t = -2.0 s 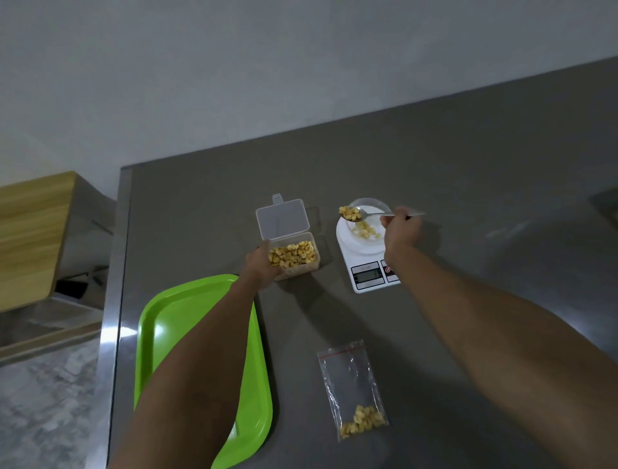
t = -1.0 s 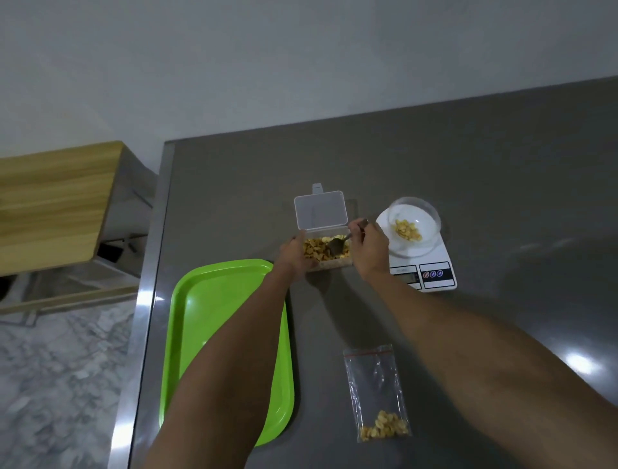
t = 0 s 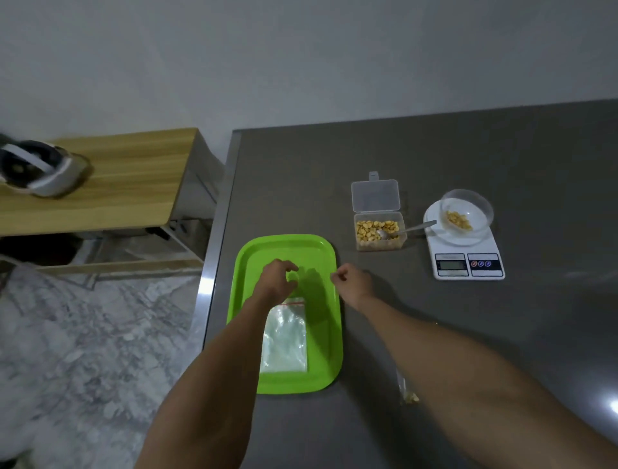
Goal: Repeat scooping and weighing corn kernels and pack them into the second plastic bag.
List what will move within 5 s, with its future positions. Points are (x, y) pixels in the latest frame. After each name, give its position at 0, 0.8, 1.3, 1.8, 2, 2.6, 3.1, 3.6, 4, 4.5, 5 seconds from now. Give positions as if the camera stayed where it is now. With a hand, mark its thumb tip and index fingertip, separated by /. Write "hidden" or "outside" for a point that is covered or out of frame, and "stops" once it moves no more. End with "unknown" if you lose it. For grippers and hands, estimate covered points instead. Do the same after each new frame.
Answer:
clear zip bag: (285, 337) (283, 335) (321, 296) (398, 283) (407, 288) (415, 268) (406, 273) (399, 282) (386, 283) (373, 271) (401, 262)
left hand: (296, 285)/(296, 271) (277, 317)/(281, 290) (306, 269)/(308, 265) (377, 263)/(379, 266) (398, 266)/(400, 269) (393, 258)/(399, 249) (383, 263)/(398, 247) (395, 244)/(396, 245) (386, 247)/(388, 243) (361, 264)/(368, 227) (411, 277)/(402, 239)
right hand: (331, 277)/(333, 281) (296, 306)/(297, 306) (334, 259)/(327, 263) (399, 241)/(408, 239) (409, 255)/(412, 259) (429, 242)/(430, 247) (421, 252)/(419, 253) (419, 254)/(415, 253) (408, 256)/(407, 256) (400, 256)/(396, 255) (436, 240)/(427, 245)

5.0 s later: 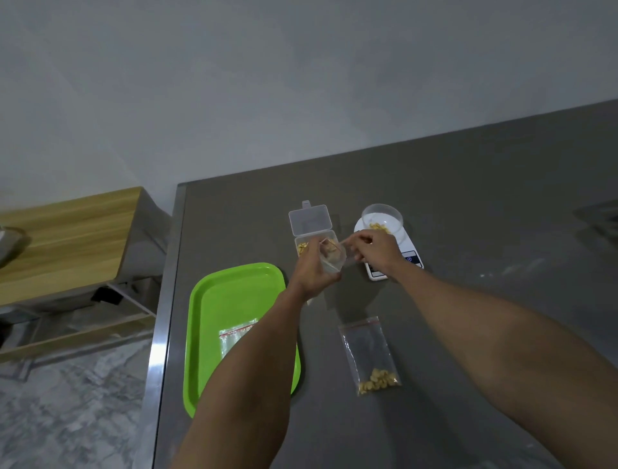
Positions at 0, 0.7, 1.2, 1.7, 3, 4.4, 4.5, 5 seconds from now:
clear plastic bowl: (382, 220) (378, 223) (380, 210) (331, 188) (323, 178) (386, 219) stops
clear zip bag: (329, 263) (353, 252) (349, 246) (322, 239) (326, 227) (347, 238) (342, 239) (317, 256)
left hand: (341, 275)/(329, 246) (363, 258)/(353, 239) (364, 252)/(345, 232) (337, 230)/(312, 213) (340, 211)/(313, 198) (359, 243)/(345, 222) (349, 248)/(336, 226) (313, 260)/(316, 239)
right hand: (355, 241)/(349, 247) (386, 236)/(388, 241) (400, 223)/(400, 207) (352, 194)/(349, 170) (350, 182)/(345, 146) (372, 212)/(371, 219) (348, 212)/(354, 220) (332, 237)/(328, 220)

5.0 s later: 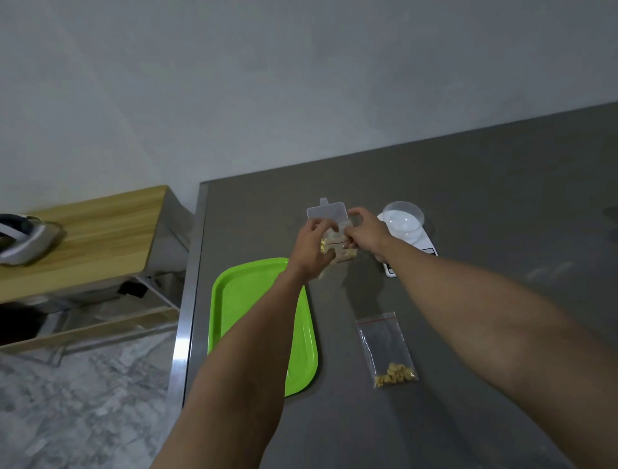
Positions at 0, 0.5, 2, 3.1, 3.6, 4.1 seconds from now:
clear zip bag: (335, 250) (341, 236) (363, 226) (385, 345) stops
left hand: (332, 254)/(335, 233) (335, 222)/(331, 208) (342, 211)/(341, 206) (367, 343)/(365, 338) (362, 348)/(361, 343) (330, 279)/(329, 278)
right hand: (351, 231)/(347, 215) (362, 214)/(355, 212) (381, 202)/(380, 206) (401, 338)/(393, 337) (402, 335)/(399, 330) (388, 292)/(394, 285)

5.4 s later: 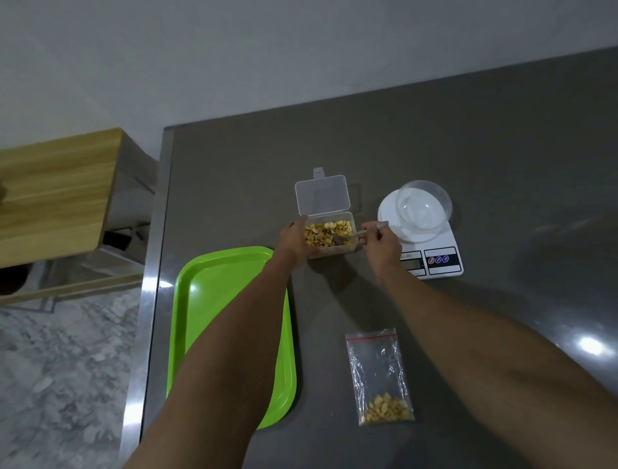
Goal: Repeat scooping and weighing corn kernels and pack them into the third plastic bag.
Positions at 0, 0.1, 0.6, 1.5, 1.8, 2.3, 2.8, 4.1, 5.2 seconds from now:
metal spoon: (359, 233) (363, 233) (366, 227) (453, 205) (454, 200) (365, 210) (362, 231) (451, 197) (352, 234)
right hand: (372, 226)/(362, 228) (379, 227)/(368, 227) (391, 228)/(379, 224) (481, 206)/(471, 202) (472, 199)/(460, 197) (377, 202)/(367, 203) (381, 225)/(370, 224) (469, 195)/(457, 191) (359, 239)/(352, 241)

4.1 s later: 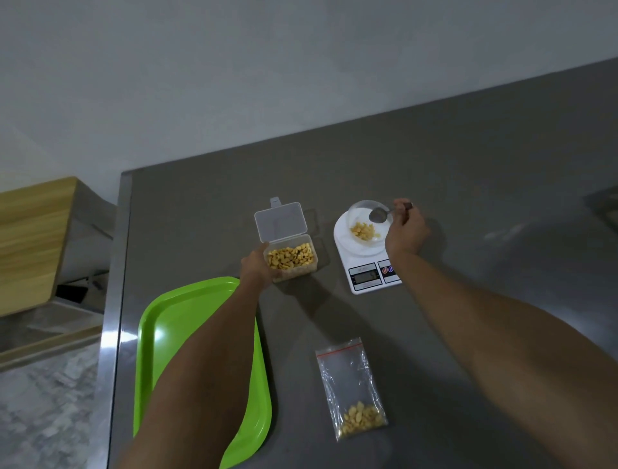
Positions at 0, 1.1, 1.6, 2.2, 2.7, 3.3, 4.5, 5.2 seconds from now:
metal spoon: (390, 212) (313, 255) stops
clear zip bag: hidden (179, 371) (179, 371) (203, 401) (200, 406) (199, 407) (309, 309) (304, 297)
left hand: (284, 273)/(266, 245) (287, 273)/(265, 244) (223, 310)/(222, 303) (191, 379)/(181, 357) (191, 379)/(180, 362) (190, 383)/(178, 362) (288, 300)/(285, 303) (287, 289)/(286, 286)
right hand: (403, 209)/(394, 206) (318, 258)/(313, 261) (273, 288)/(273, 291) (225, 363)/(225, 353) (208, 367)/(212, 365) (200, 372)/(206, 369) (298, 259)/(294, 263) (315, 277)/(314, 279)

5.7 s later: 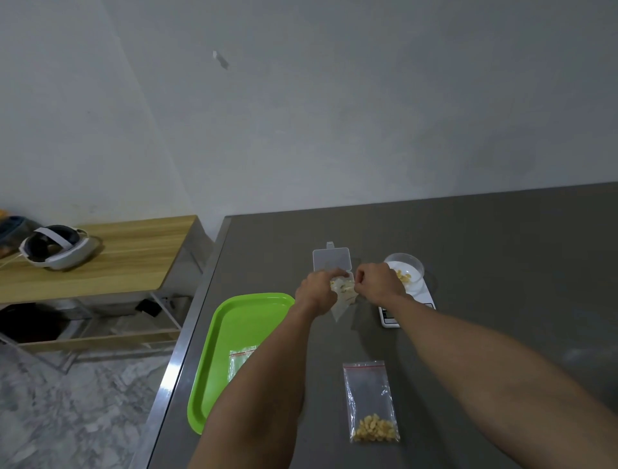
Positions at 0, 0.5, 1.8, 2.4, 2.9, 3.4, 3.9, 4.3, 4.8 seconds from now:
clear plastic bowl: (404, 270) (404, 270) (404, 270) (403, 272) (405, 269) (374, 236) (338, 227) (325, 220) (316, 211)
clear zip bag: (343, 296) (336, 311) (320, 301) (357, 290) (358, 290) (338, 276) (324, 274) (321, 270) (324, 258)
left hand: (328, 293)/(346, 275) (328, 280)/(338, 283) (331, 308)/(323, 286) (368, 292)/(359, 275) (369, 295)/(362, 274) (350, 280)/(337, 258) (334, 268)/(321, 251) (333, 259)/(317, 244) (342, 231)/(321, 225)
right hand: (361, 286)/(358, 287) (349, 292)/(345, 291) (343, 280)/(339, 283) (409, 273)/(414, 292) (406, 279)/(412, 280) (386, 249)/(389, 237) (345, 222)/(348, 212) (336, 216)/(341, 193) (330, 215)/(326, 183)

